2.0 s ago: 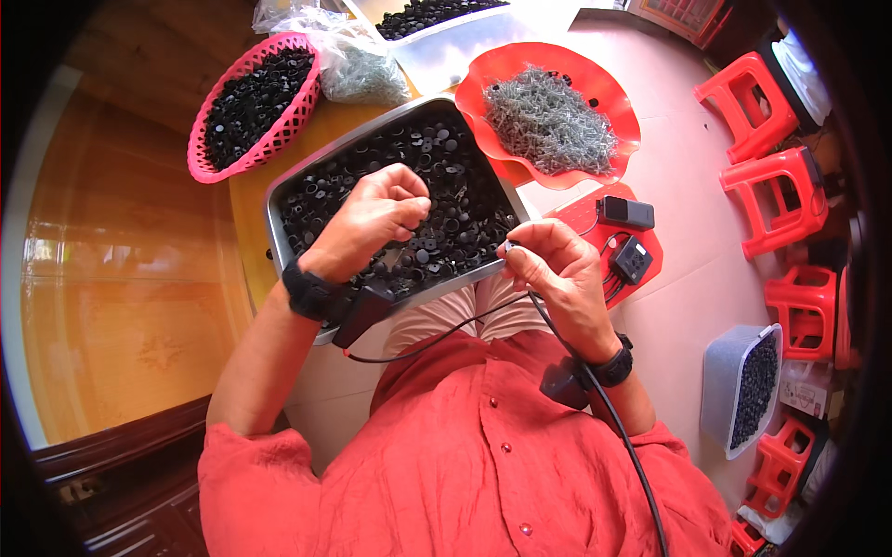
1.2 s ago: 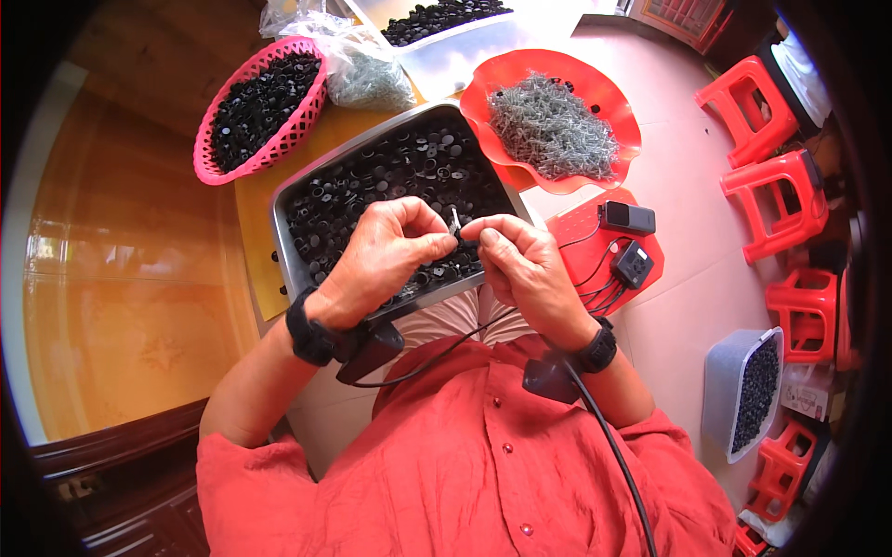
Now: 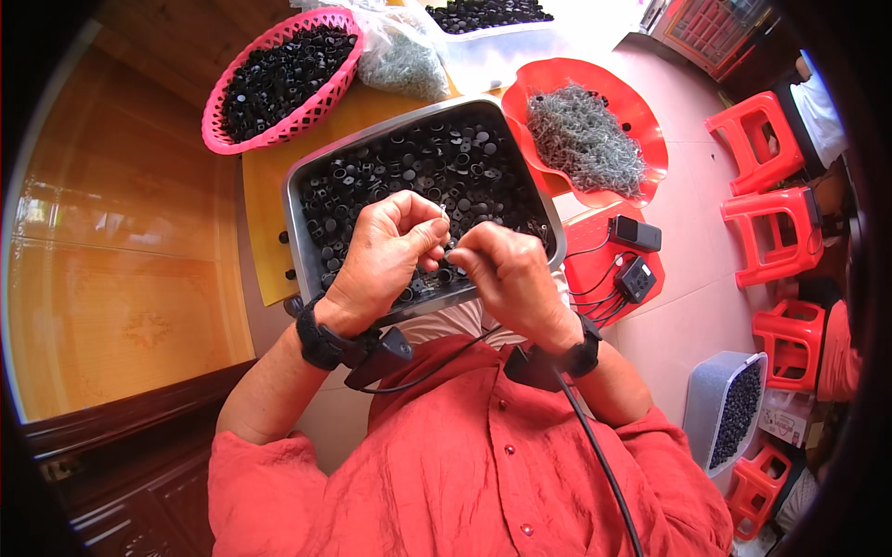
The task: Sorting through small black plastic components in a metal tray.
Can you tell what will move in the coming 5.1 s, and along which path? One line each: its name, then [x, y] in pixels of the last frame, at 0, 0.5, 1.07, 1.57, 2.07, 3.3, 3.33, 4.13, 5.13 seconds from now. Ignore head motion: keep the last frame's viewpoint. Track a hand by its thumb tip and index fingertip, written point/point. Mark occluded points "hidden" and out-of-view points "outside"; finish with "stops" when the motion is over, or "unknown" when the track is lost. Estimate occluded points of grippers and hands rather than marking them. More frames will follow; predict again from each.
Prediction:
small black plastic disc with metal spring: [445, 240] hidden hidden [483, 241] [464, 276] [515, 283] [513, 283] [475, 281] [460, 296]
left hand: [447, 223]/[446, 226] [430, 217]/[429, 218] [450, 226]/[442, 191] [472, 252]/[476, 234] [463, 290]/[459, 269] [445, 270]/[433, 245] [446, 271]/[433, 246] [438, 288]/[450, 267] [448, 307]/[453, 284]
right hand: [454, 258]/[470, 254] [470, 218]/[469, 203] [509, 195]/[498, 203] [507, 225]/[499, 229] [478, 270]/[477, 264] [532, 280]/[528, 274] [531, 282]/[527, 275] [484, 289]/[481, 276] [468, 301]/[469, 286]

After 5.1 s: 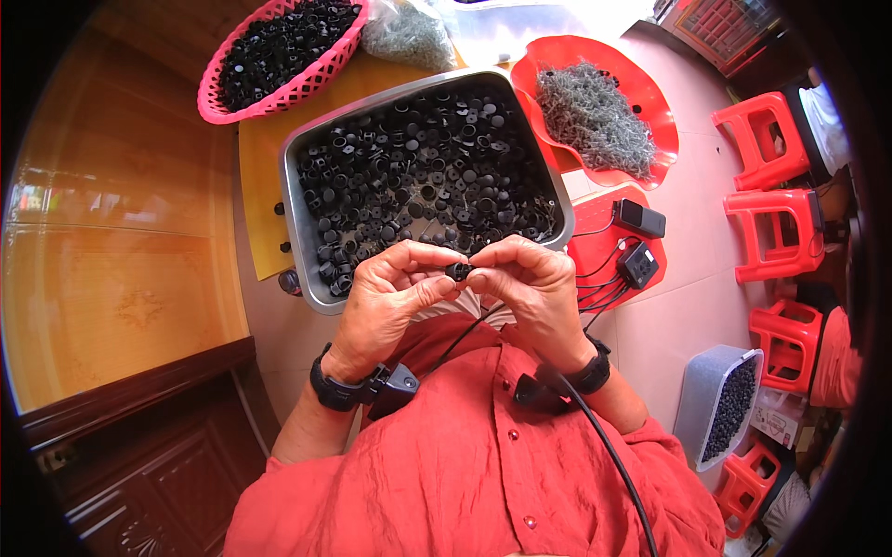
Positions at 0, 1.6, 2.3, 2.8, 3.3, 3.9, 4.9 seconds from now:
small black plastic disc with metal spring: [464, 270] [481, 289] [474, 281] [482, 279] [494, 263] [484, 273] hidden
round black plastic cap: [456, 272] [477, 289] [469, 280] [477, 278] [488, 263] [481, 273] hidden
left hand: [451, 282]/[457, 258] [474, 293]/[462, 252] [475, 292]/[449, 262] [485, 288]/[457, 254] [496, 277]/[466, 231] [476, 281]/[461, 220] [425, 232]/[421, 208]
right hand: [473, 276]/[474, 260] [490, 286]/[495, 283] [486, 275]/[487, 267] [492, 271]/[488, 263] [514, 259]/[507, 251] [490, 281]/[499, 252] [514, 111]/[501, 126]

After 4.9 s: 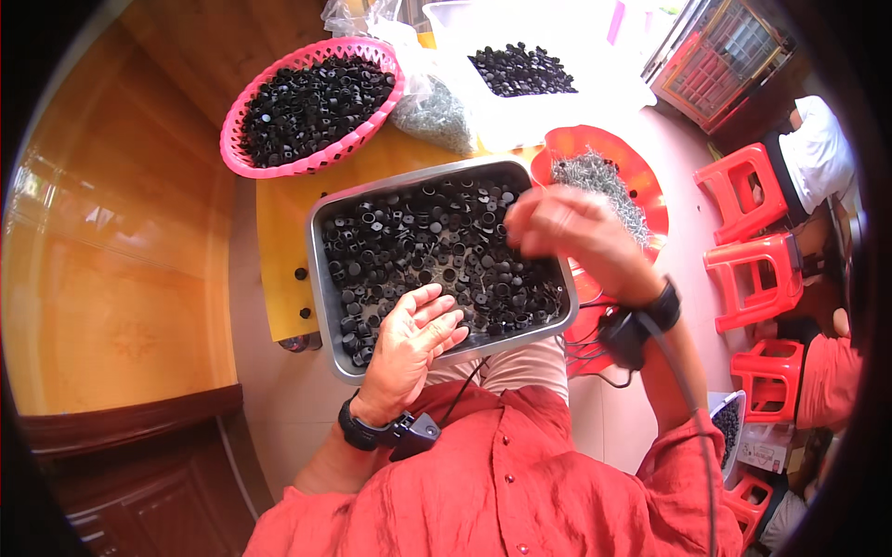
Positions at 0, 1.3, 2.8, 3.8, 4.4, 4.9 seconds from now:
small black plastic disc: hidden [477, 288] hidden [149, 152] [389, 303] [449, 324]
left hand: [449, 314]/[440, 289] [465, 284]/[463, 275] unknown
right hand: [541, 215]/[527, 225] [545, 282]/[543, 261] [563, 157]/[530, 152] [555, 350]/[558, 347] [555, 352]/[554, 365] [500, 391]/[500, 385]

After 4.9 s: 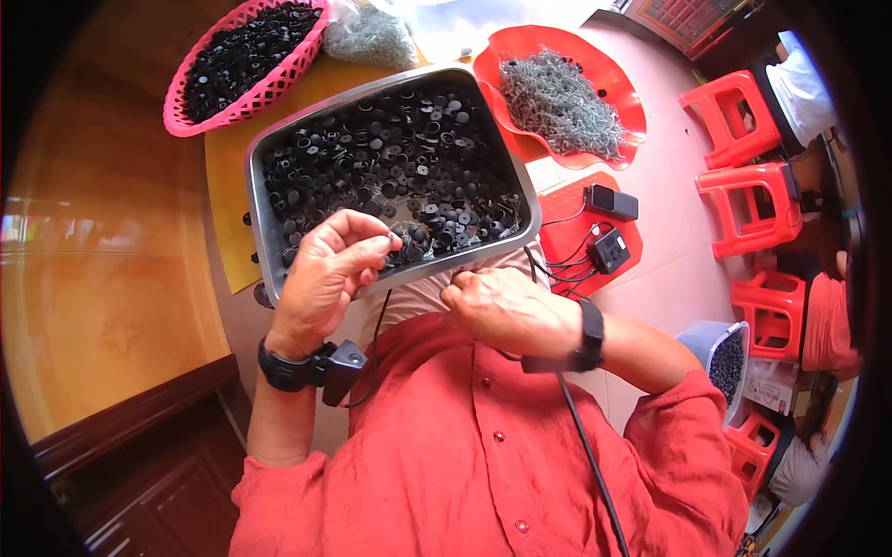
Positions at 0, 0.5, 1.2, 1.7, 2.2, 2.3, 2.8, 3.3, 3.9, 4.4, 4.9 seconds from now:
small black plastic disc: [392, 240] [395, 226] [402, 228] [387, 230] [388, 226] [390, 223] [429, 232] [444, 217] [444, 220] [387, 214] [391, 211]
left hand: [381, 240]/[382, 230] [392, 227]/[391, 218] [396, 232]/[403, 218] [382, 235]/[387, 218] [382, 232]/[387, 216] [385, 230]/[390, 214] [427, 233]/[426, 231] [431, 222]/[435, 223] [440, 227]/[442, 230] [375, 201]/[393, 203] [387, 214]/[392, 195]
right hand: [467, 314]/[468, 307] [452, 216]/[440, 209] [475, 222]/[469, 213] [447, 239]/[442, 233] [445, 239]/[443, 230] [449, 231]/[449, 223] [447, 227]/[445, 222] [462, 207]/[462, 209] [458, 223]/[464, 216] [471, 195]/[470, 191] [452, 230]/[451, 227]

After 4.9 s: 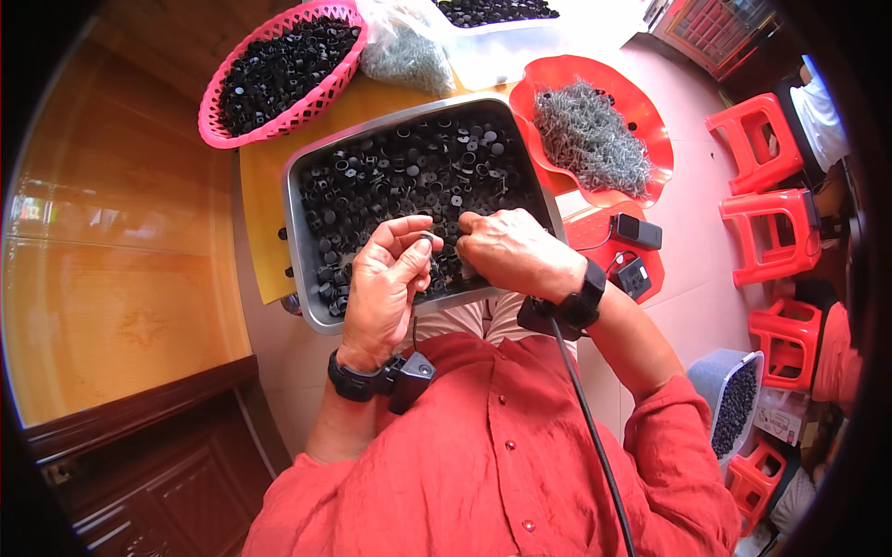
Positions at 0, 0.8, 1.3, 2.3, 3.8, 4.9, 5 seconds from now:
small black plastic disc: [428, 240] [465, 259] [477, 256] [498, 248] [472, 241] [479, 252] [479, 252]
round black plastic cap: hidden hidden hidden [445, 256] [460, 245] [472, 253] [472, 254]
left hand: [425, 242]/[429, 223] [462, 270]/[452, 227] [480, 272]/[467, 238] [462, 263]/[464, 233] [449, 255]/[451, 232] [467, 265]/[462, 243] [468, 265]/[462, 244]
right hand: [483, 259]/[483, 255] [492, 259]/[483, 251] [500, 245]/[492, 253] [515, 245]/[507, 239] [482, 253]/[483, 237] [489, 254]/[484, 249] [490, 254]/[485, 249]

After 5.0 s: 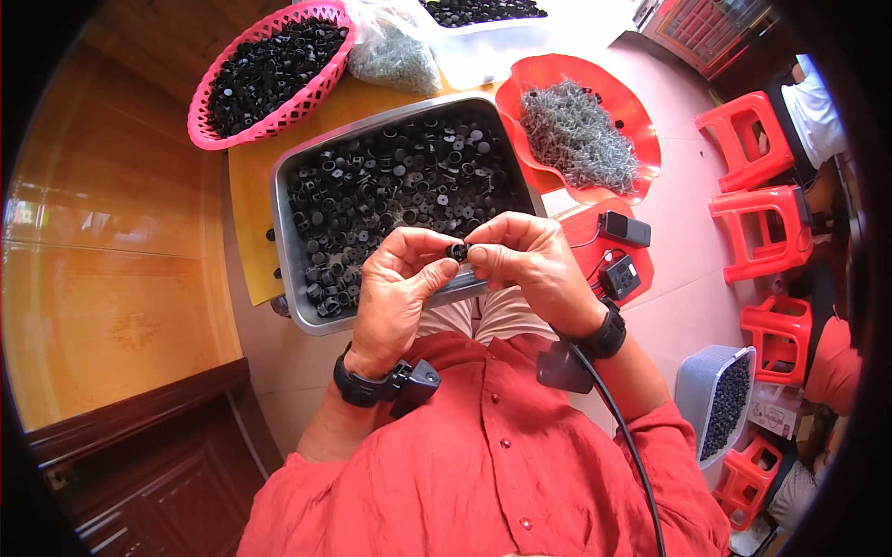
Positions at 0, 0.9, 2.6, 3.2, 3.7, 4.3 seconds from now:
small black plastic disc: hidden hidden hidden [447, 218] [451, 226] [461, 235]
left hand: [454, 264]/[448, 242] [466, 274]/[445, 238] [397, 238]/[394, 222] [438, 228]/[440, 215] [445, 231]/[443, 222] [456, 238]/[455, 224]
right hand: [476, 252]/[470, 248] [485, 263]/[485, 259] [480, 211]/[475, 200] [461, 229]/[452, 222] [466, 249]/[457, 226] [474, 242]/[468, 230]

